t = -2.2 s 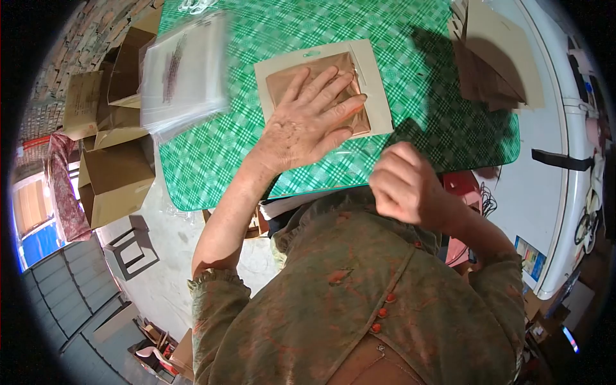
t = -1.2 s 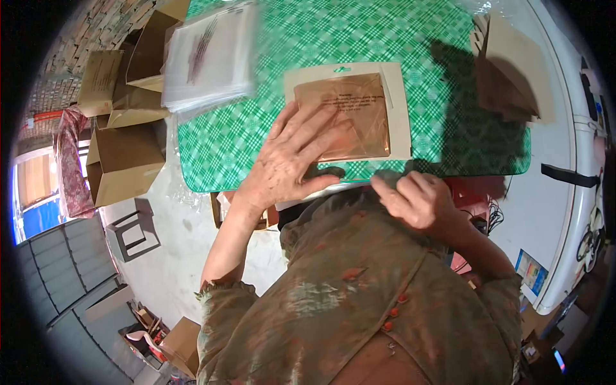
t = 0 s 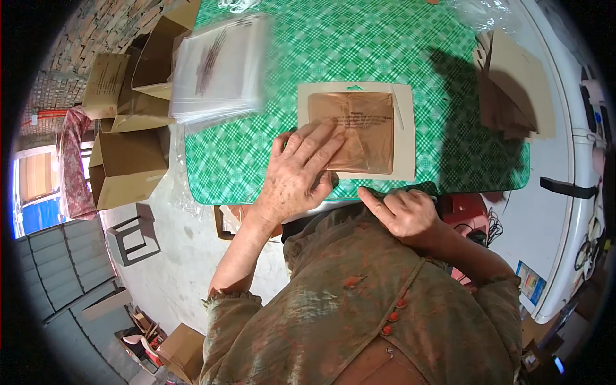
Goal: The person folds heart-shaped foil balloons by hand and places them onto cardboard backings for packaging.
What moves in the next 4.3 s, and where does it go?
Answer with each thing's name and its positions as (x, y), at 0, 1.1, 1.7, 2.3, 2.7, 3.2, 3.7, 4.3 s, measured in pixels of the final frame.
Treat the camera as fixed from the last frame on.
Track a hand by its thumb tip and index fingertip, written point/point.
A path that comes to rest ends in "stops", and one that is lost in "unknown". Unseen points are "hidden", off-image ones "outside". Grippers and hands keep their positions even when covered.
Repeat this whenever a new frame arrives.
bagged copper foil balloon on cardboard backing: (356, 130) (373, 131) (370, 127) (363, 129) (366, 128) (367, 128) (367, 131) (367, 125)
left hand: (328, 172)/(341, 135) (333, 169)/(342, 136) (339, 171)/(342, 135) (363, 169)/(375, 135) (366, 167)/(379, 133) (367, 167)/(379, 133) (369, 170)/(379, 135) (370, 163)/(379, 127)
right hand: (387, 212)/(365, 190) (394, 210)/(382, 190) (401, 225)/(383, 205) (423, 133)/(419, 121) (420, 133)/(416, 125) (416, 110)/(412, 98) (413, 102)/(407, 88) (424, 131)/(417, 119)

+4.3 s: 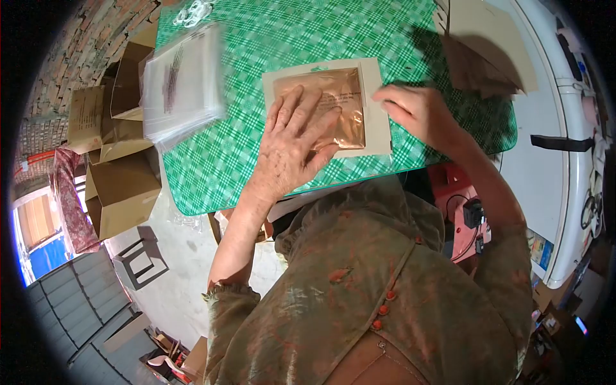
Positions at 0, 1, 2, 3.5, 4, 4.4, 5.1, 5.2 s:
bagged copper foil balloon on cardboard backing: (325, 110) (311, 120) (314, 127) (322, 120) (323, 123) (322, 123) (328, 114) (329, 115)
left hand: (335, 148)/(337, 110) (303, 194)/(305, 171) (281, 181)/(269, 151) (291, 111)/(286, 79) (287, 109)/(281, 77) (284, 108)/(279, 78) (286, 111)/(282, 80) (286, 111)/(283, 81)
right hand: (387, 105)/(377, 93) (396, 179)/(383, 151) (371, 186)/(358, 169) (342, 173)/(348, 163) (329, 177)/(335, 164) (316, 178)/(313, 154) (322, 170)/(326, 155) (323, 170)/(326, 156)

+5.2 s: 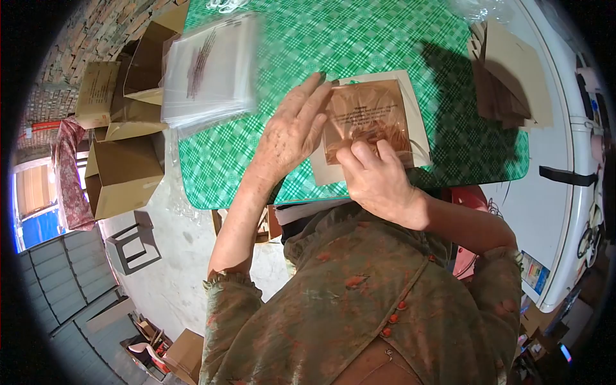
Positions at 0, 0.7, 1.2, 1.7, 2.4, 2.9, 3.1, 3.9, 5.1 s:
bagged copper foil balloon on cardboard backing: (367, 126) (367, 125) (370, 127) (369, 126) (365, 124) (362, 129) (361, 128) (358, 130) (351, 140)
left hand: (324, 116)/(327, 85) (325, 114)/(335, 91) (328, 116)/(337, 91) (326, 115)/(337, 92) (330, 209)/(333, 173) (329, 200)/(337, 187) (331, 200)/(338, 188) (329, 203)/(338, 192) (326, 215)/(327, 205)
right hand: (352, 180)/(357, 166) (358, 178)/(352, 154) (429, 132)/(424, 118) (428, 122)/(414, 112) (435, 199)/(431, 168) (417, 199)/(411, 172) (413, 198)/(408, 169) (410, 199)/(407, 161) (418, 190)/(418, 184)

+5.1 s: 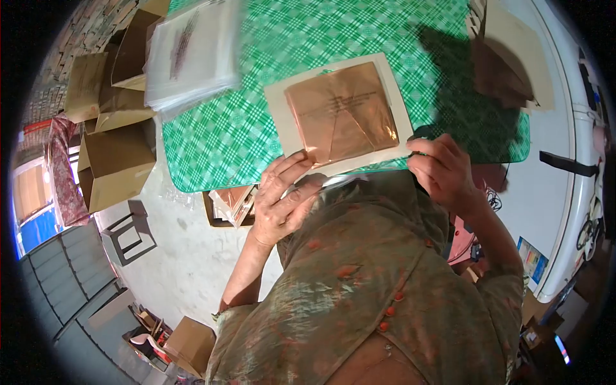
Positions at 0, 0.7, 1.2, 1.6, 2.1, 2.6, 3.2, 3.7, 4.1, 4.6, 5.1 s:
bagged copper foil balloon on cardboard backing: (340, 114) (340, 119) (341, 119) (341, 117) (339, 117) (337, 113) (317, 138) (230, 177) (211, 214) (219, 207) (177, 215)
left hand: (314, 194)/(315, 184) (306, 173)/(301, 171) (305, 167)/(300, 158) (289, 160)/(292, 143) (391, 153)/(387, 102) (388, 149)/(381, 100) (350, 175)/(335, 119) (238, 202)/(229, 197) (220, 221)/(219, 221) (233, 213)/(237, 215) (167, 183)/(167, 179)
right hand: (413, 167)/(414, 160) (412, 152)/(410, 148) (410, 149)/(409, 141) (414, 145)/(409, 125) (409, 151)/(406, 120) (417, 117)/(409, 97) (352, 100)/(357, 82) (279, 104)/(281, 100) outside outside outside

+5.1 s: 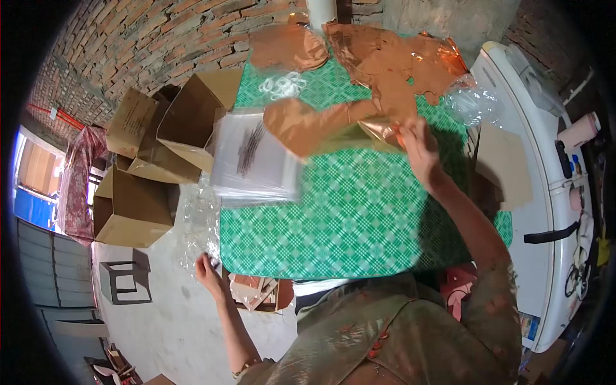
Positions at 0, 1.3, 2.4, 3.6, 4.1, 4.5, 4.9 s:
large copper letter A foil balloon: (351, 120) (361, 186) stops
small copper foil balloon: (289, 47) (289, 47) (289, 47) (282, 38) (282, 36) (280, 36) (279, 40)
left hand: (205, 256)/(206, 253) (359, 207)/(360, 187) (190, 130)/(176, 128) (300, 71)/(298, 56) (300, 65)/(302, 61) (297, 63)/(298, 61) (294, 60)/(293, 58)
right hand: (403, 132)/(404, 128) (360, 181)/(342, 186) (304, 82)/(298, 76) (320, 68)/(314, 63) (310, 56)/(311, 58) (302, 54)/(304, 53) (313, 69)/(311, 63)

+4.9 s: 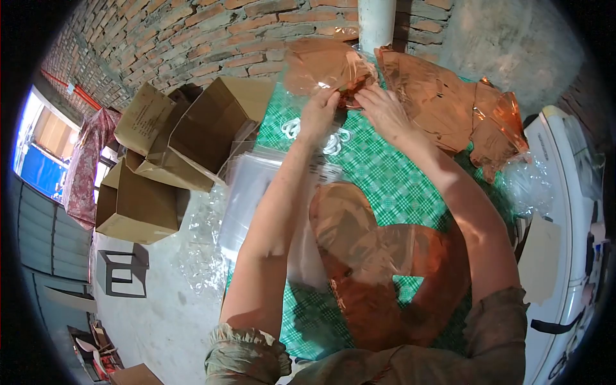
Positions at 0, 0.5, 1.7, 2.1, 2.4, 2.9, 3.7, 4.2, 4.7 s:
small copper foil balloon: (325, 67) (327, 68) (326, 65) (325, 62) (288, 39) (188, 147) (161, 269) (202, 308) (200, 325)
lobed copper foil balloon: hidden hidden hidden hidden (311, 68) (318, 107) (318, 107) (314, 103) (313, 42)
left hand: (339, 94)/(337, 89) (337, 95)/(335, 88) (334, 101)/(340, 90) (339, 88)/(343, 78) (253, 39)/(261, 43) (140, 151)/(147, 151) (150, 289)/(151, 285) (182, 316)/(185, 314) (186, 330)/(189, 328)
right hand: (362, 111)/(360, 103) (361, 101)/(365, 100) (352, 103)/(353, 95) (350, 110)/(357, 103) (344, 107)/(345, 87) (344, 108)/(343, 87) (352, 144)/(346, 125) (348, 149)/(344, 140) outside/(344, 3)

